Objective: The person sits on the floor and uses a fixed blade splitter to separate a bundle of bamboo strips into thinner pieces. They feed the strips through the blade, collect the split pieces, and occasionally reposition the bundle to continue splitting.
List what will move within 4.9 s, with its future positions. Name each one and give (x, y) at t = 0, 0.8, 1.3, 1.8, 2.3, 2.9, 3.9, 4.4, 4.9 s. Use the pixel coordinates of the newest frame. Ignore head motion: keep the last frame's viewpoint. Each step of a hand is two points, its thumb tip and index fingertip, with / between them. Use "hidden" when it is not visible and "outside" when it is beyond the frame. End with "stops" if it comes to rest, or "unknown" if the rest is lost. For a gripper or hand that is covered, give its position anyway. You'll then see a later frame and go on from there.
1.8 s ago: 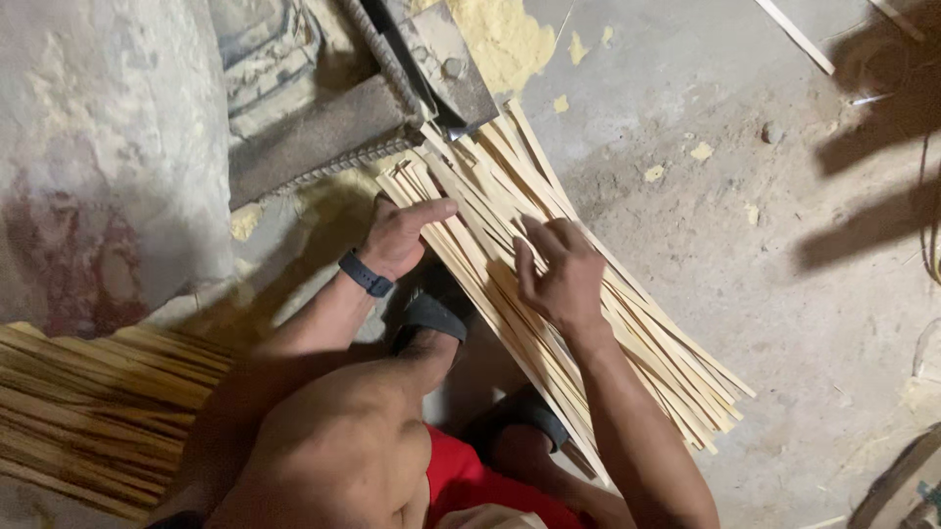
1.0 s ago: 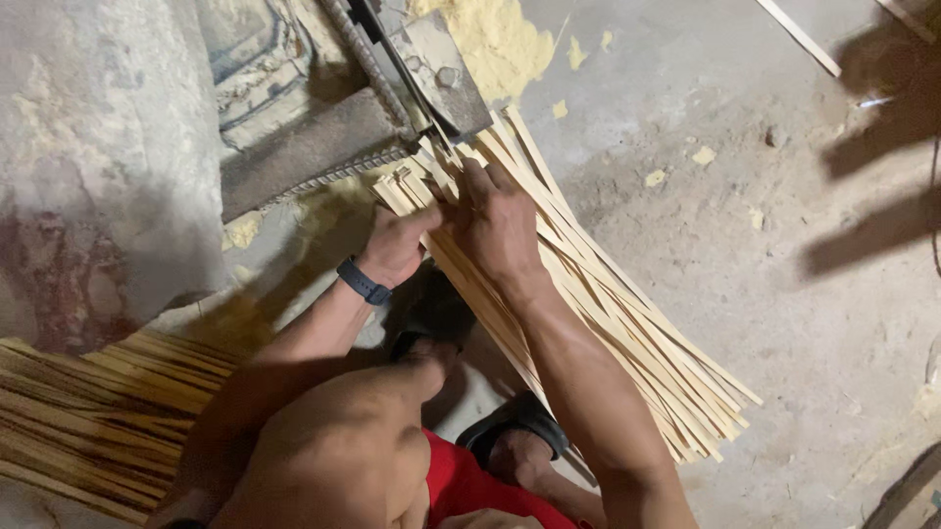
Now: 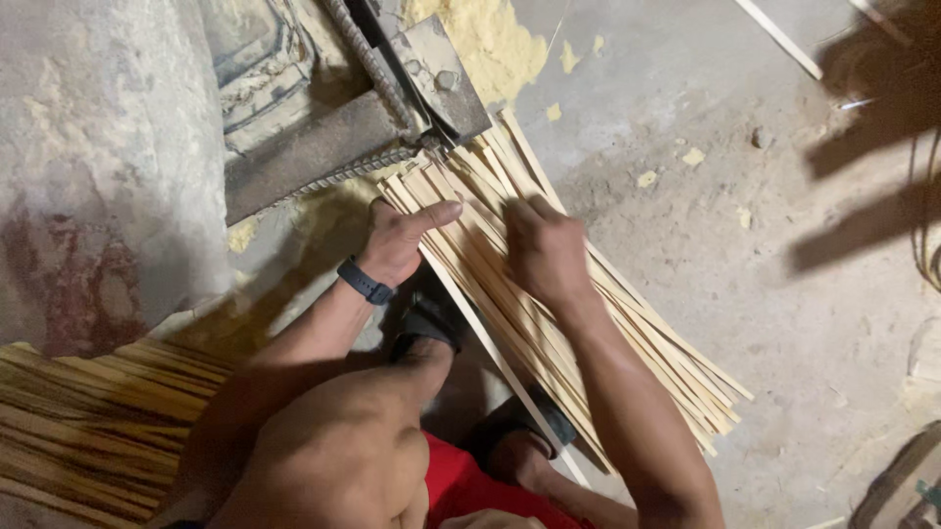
left hand: (453, 211)/(447, 203) (445, 211)/(450, 190) (455, 196)/(456, 187) (446, 204)/(450, 185) (446, 217)/(452, 198) (447, 207)/(454, 206) (468, 209)/(464, 204) (440, 197)/(447, 197) (462, 194)/(466, 188)
right hand: (517, 220)/(504, 215) (480, 192)/(477, 178) (521, 259)/(531, 229) (473, 199)/(469, 181) (500, 248)/(497, 236) (522, 268)/(515, 259) (508, 245)/(503, 234) (467, 194)/(468, 161) (519, 265)/(508, 226)

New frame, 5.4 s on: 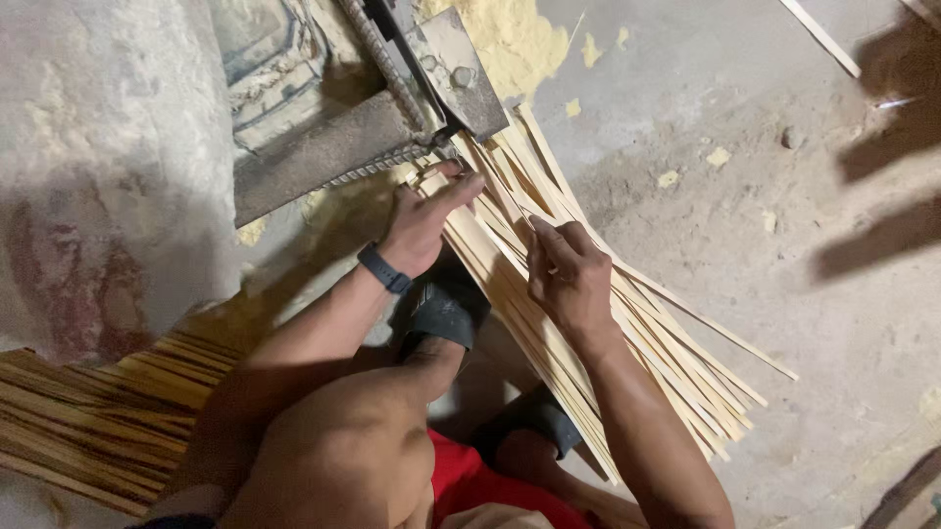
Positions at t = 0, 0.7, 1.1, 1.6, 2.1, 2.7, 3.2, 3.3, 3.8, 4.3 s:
handful of bamboo strips: (512, 301) (496, 303) (500, 309) (489, 297) (500, 306) (509, 307) (506, 300) (508, 304) (501, 301) (513, 305)
left hand: (471, 191)/(463, 175) (453, 219)/(455, 216) (467, 214)/(467, 205) (453, 209)/(455, 197) (459, 218)/(467, 196) (481, 209)/(480, 198) (462, 201)/(470, 197) (468, 202)/(469, 197) (460, 221)/(467, 206) (478, 213)/(469, 214)
right hand: (538, 231)/(532, 215) (499, 201)/(494, 195) (520, 250)/(516, 239) (467, 185)/(474, 169) (511, 218)/(506, 207) (522, 257)/(518, 242) (485, 200)/(479, 190) (508, 219)/(498, 200) (501, 200)/(498, 205) (528, 268)/(526, 239)

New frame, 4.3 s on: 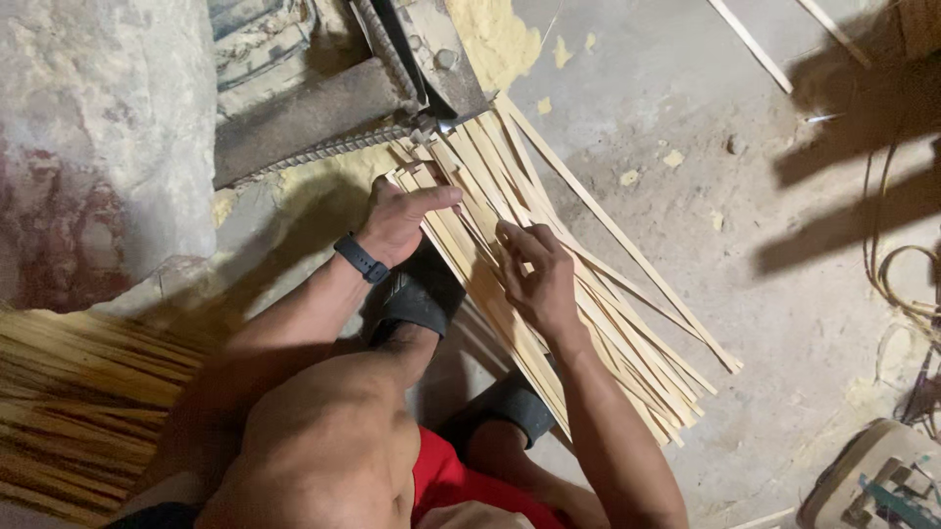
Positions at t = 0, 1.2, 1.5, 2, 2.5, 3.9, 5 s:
left hand: (453, 196)/(444, 197) (443, 175)/(444, 173) (453, 173)/(448, 170) (444, 204)/(447, 199) (447, 204)/(454, 183) (455, 176)/(466, 174) (458, 189)/(463, 166)
right hand: (502, 246)/(500, 218) (468, 174)/(480, 174) (495, 231)/(495, 220) (473, 177)/(467, 161) (496, 198)/(492, 181) (498, 237)/(490, 224) (496, 233)/(489, 221)

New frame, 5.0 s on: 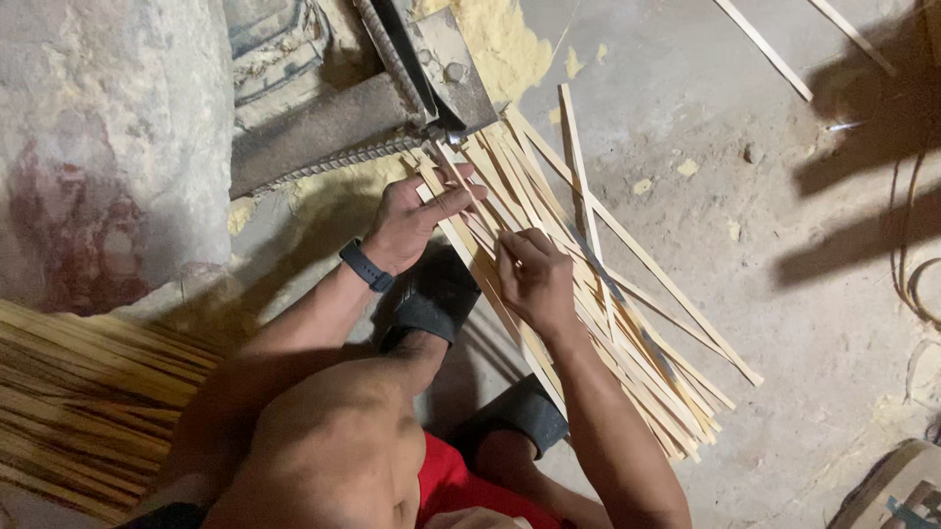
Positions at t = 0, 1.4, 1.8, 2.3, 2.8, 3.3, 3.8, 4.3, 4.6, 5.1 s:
pile of split bamboo strips: (588, 294) (588, 294) (588, 294) (588, 294) (588, 294) (594, 344) (609, 385) outside outside outside
handful of bamboo strips: (493, 287) (453, 215) (490, 226) (455, 164) hidden hidden hidden hidden hidden hidden
single bamboo strip: (588, 213) (588, 213) (588, 213) (588, 213) (588, 213) (588, 213) (588, 213) (588, 213) (588, 213) (608, 348)
left hand: (465, 200)/(470, 177) (448, 242)/(460, 228) (464, 203)/(473, 195) (453, 171)/(459, 169) (467, 222)/(456, 199) (495, 308)/(574, 284) (502, 297)/(529, 287) (659, 423)/(745, 449) (545, 282)/(589, 274) (557, 308)/(557, 305)
right hand: (503, 244)/(496, 232) (469, 179)/(475, 193) (504, 266)/(518, 232) (474, 190)/(473, 184) (536, 293)/(617, 222) (561, 331)/(571, 309) (561, 344)/(582, 329) outside/(742, 527) outside (661, 483)/(708, 491)

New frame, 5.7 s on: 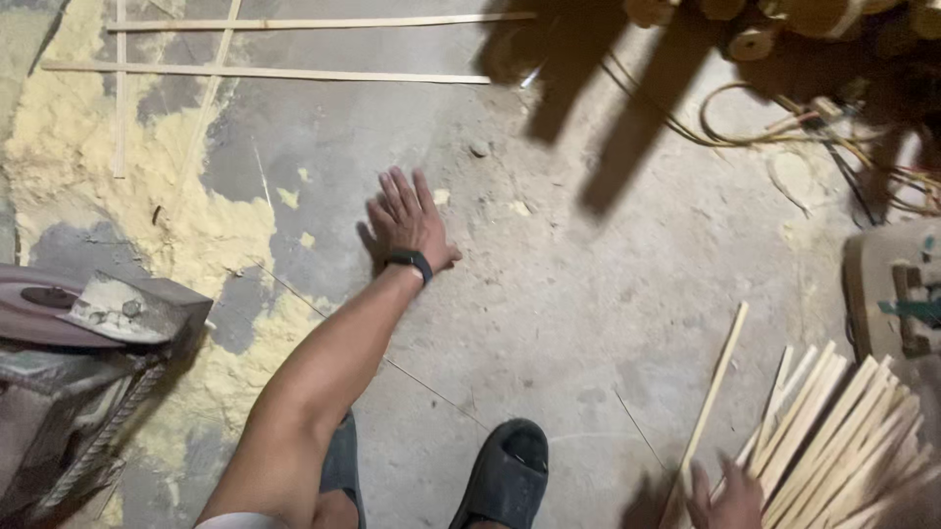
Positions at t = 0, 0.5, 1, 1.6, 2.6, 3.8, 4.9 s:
bundle of long bamboo strips: hidden hidden hidden outside (427, 123) (676, 212) (508, 242)
green tie string: hidden hidden hidden hidden (407, 114) (677, 215) (523, 259)
left hand: (466, 258)/(413, 172) (470, 244)/(401, 179) (480, 246)/(419, 193) (477, 238)/(409, 172) (385, 61)/(391, 70) (468, 129)/(443, 76) (369, 165)/(408, 137)
right hand: (688, 452)/(707, 443) outside outside outside/(523, 3) (580, 332)/(609, 300) (657, 420)/(680, 396) (601, 421)/(617, 394)

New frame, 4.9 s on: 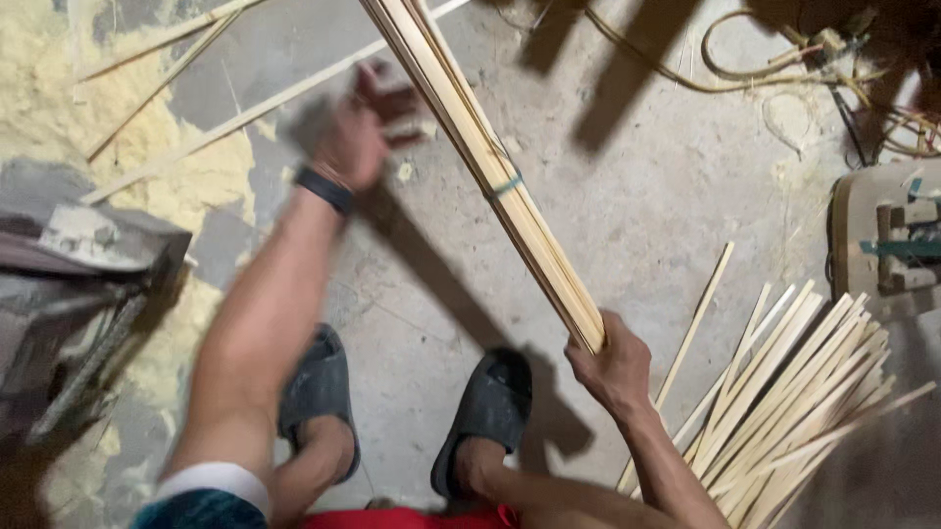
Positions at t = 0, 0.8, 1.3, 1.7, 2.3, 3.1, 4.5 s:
bundle of long bamboo strips: (493, 169) (347, 263) (336, 279) (335, 277) (345, 271) (387, 372) (318, 328)
green tie string: (507, 187) (394, 287) (399, 296) (390, 297) (384, 318) (479, 348) hidden
left hand: (348, 75)/(389, 53) (310, 208)/(314, 200) (297, 230)/(303, 221) (293, 234)/(298, 225) (303, 228)/(305, 214) (321, 326)/(326, 314) (314, 317)/(320, 296)
right hand: (577, 340)/(594, 315) (390, 299)/(396, 277) (537, 239)/(535, 229) (397, 314)/(401, 296) (482, 255)/(472, 232) (537, 340)/(544, 341) (681, 138)/(673, 139)

